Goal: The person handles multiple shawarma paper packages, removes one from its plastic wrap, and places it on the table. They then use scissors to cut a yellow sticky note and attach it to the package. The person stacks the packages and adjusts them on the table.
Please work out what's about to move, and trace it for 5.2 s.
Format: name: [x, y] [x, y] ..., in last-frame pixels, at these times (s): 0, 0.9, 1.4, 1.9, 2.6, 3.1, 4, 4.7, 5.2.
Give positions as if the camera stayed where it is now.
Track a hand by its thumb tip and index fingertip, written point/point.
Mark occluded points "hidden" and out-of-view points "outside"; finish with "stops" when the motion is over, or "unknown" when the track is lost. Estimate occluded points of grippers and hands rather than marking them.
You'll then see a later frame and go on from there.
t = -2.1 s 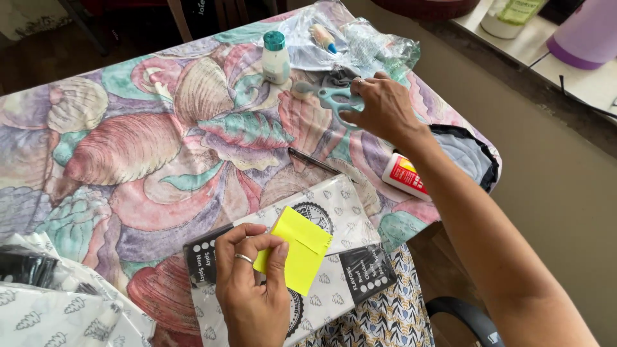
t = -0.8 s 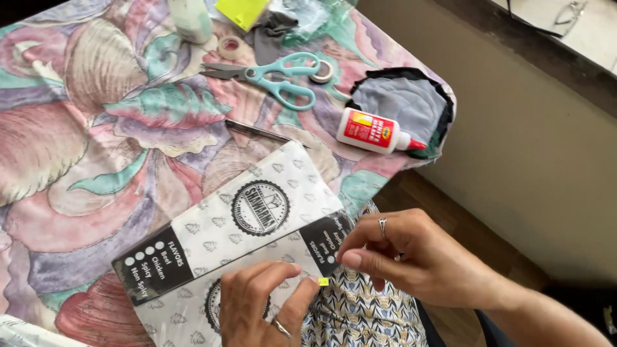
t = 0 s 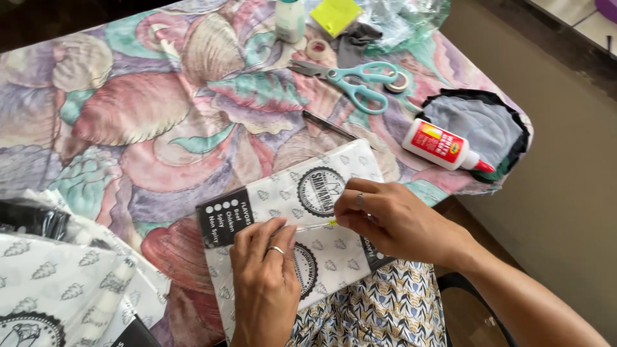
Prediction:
small yellow paper label: [333, 223] [312, 221] [302, 220] stops
strip of clear tape: hidden hidden hidden [513, 302] [512, 308] [449, 281] [300, 216] [302, 217] hidden
left hand: [298, 239]/[292, 224] [299, 255]/[304, 221] [296, 249]/[300, 226] [334, 327]/[350, 307] [500, 317]/[498, 322] [485, 287]/[479, 294] [296, 230]/[293, 251] [297, 231]/[289, 252] [294, 240]/[283, 247]
right hand: [339, 219]/[341, 223] [308, 217]/[316, 213] [378, 203]/[376, 195] [550, 311]/[543, 311] [534, 308]/[526, 302] [546, 256]/[489, 252] [309, 196]/[315, 196] [306, 198]/[314, 189] [319, 185]/[321, 170]

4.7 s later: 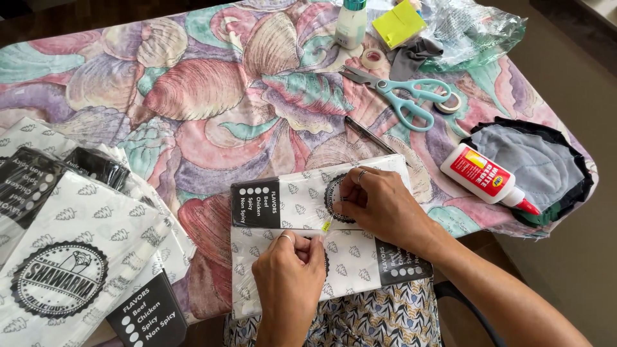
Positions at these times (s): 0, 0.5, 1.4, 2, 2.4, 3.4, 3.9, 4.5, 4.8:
small yellow paper label: [327, 227] [327, 227] [312, 223] outside [22, 264] [5, 269] outside [37, 76] [6, 64]
wrapped shawarma paper package: [328, 234] [328, 234] [312, 232] outside [24, 276] [16, 285] outside [42, 86] [10, 75]
wrapped shawarma paper package: [53, 260] [53, 260] [53, 260] hidden hidden hidden [26, 280] [90, 277] [97, 268]
left hand: [319, 238]/[307, 256] [315, 245]/[303, 250] [193, 334]/[150, 307] outside outside outside outside outside outside
right hand: [334, 207]/[344, 200] [349, 197]/[354, 183] [414, 168]/[410, 125] [43, 181]/[40, 129] [92, 189]/[126, 175] [48, 234]/[94, 186] outside outside [28, 117]/[41, 74]

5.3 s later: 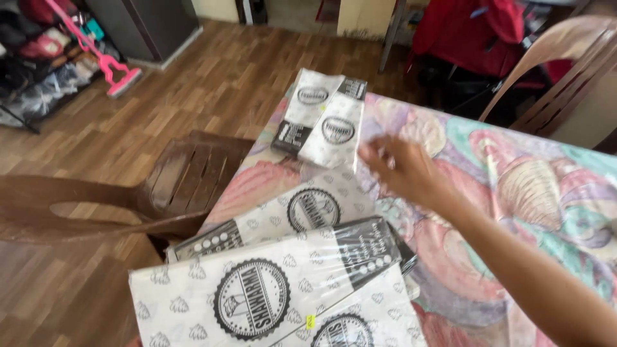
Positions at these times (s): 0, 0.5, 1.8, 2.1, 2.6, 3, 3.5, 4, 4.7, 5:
wrapped shawarma paper package: [280, 301] [259, 228] [321, 112] [320, 104] [323, 116] [323, 116] [323, 116] hidden hidden hidden
wrapped shawarma paper package: [299, 210] [299, 210] [299, 210] [299, 210] [305, 243] [337, 100] [338, 50] [328, 105] [326, 109] hidden
wrapped shawarma paper package: hidden hidden hidden hidden hidden [301, 247] [301, 247] [301, 247] [290, 278] [303, 125]
right hand: [359, 157]/[362, 152] [384, 117]/[347, 153] [341, 111]/[352, 99] [335, 121]/[345, 114] [335, 190]/[346, 164] [411, 7]/[441, 24] [370, 77]/[393, 64] [336, 147]/[360, 133] [341, 242]/[326, 208] [370, 103]/[375, 103]

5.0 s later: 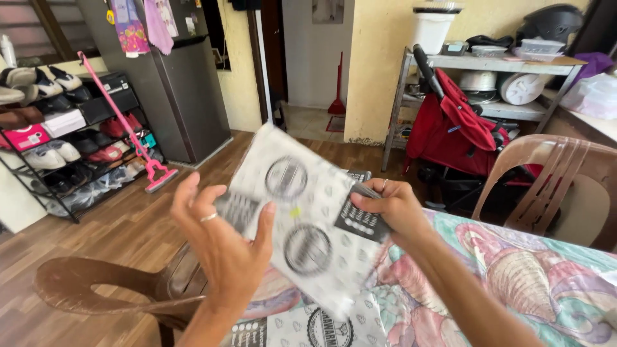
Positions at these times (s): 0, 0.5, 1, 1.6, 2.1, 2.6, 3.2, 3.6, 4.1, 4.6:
wrapped shawarma paper package: [301, 217] [318, 194] [324, 195] [312, 200] [306, 223] [306, 223] [306, 223] hidden hidden hidden
wrapped shawarma paper package: [308, 330] [308, 330] [308, 330] [308, 330] [308, 330] outside [321, 173] [324, 191] [325, 190] [317, 206]
left hand: [274, 204]/[234, 190] [292, 203]/[292, 183] [296, 200]/[280, 193] [293, 210]/[273, 197] [284, 276]/[280, 245] [281, 276]/[276, 247] [286, 192]/[280, 187] [284, 200]/[289, 189] [297, 204]/[284, 196] [296, 317]/[282, 282]
right hand: [350, 202]/[354, 202] [337, 219]/[345, 220] [342, 222]/[353, 220] [336, 240]/[339, 234] [314, 337]/[308, 301] [320, 328]/[334, 306] [346, 177]/[353, 186] [348, 200]/[358, 208] [343, 206]/[360, 209] [362, 316]/[361, 293]

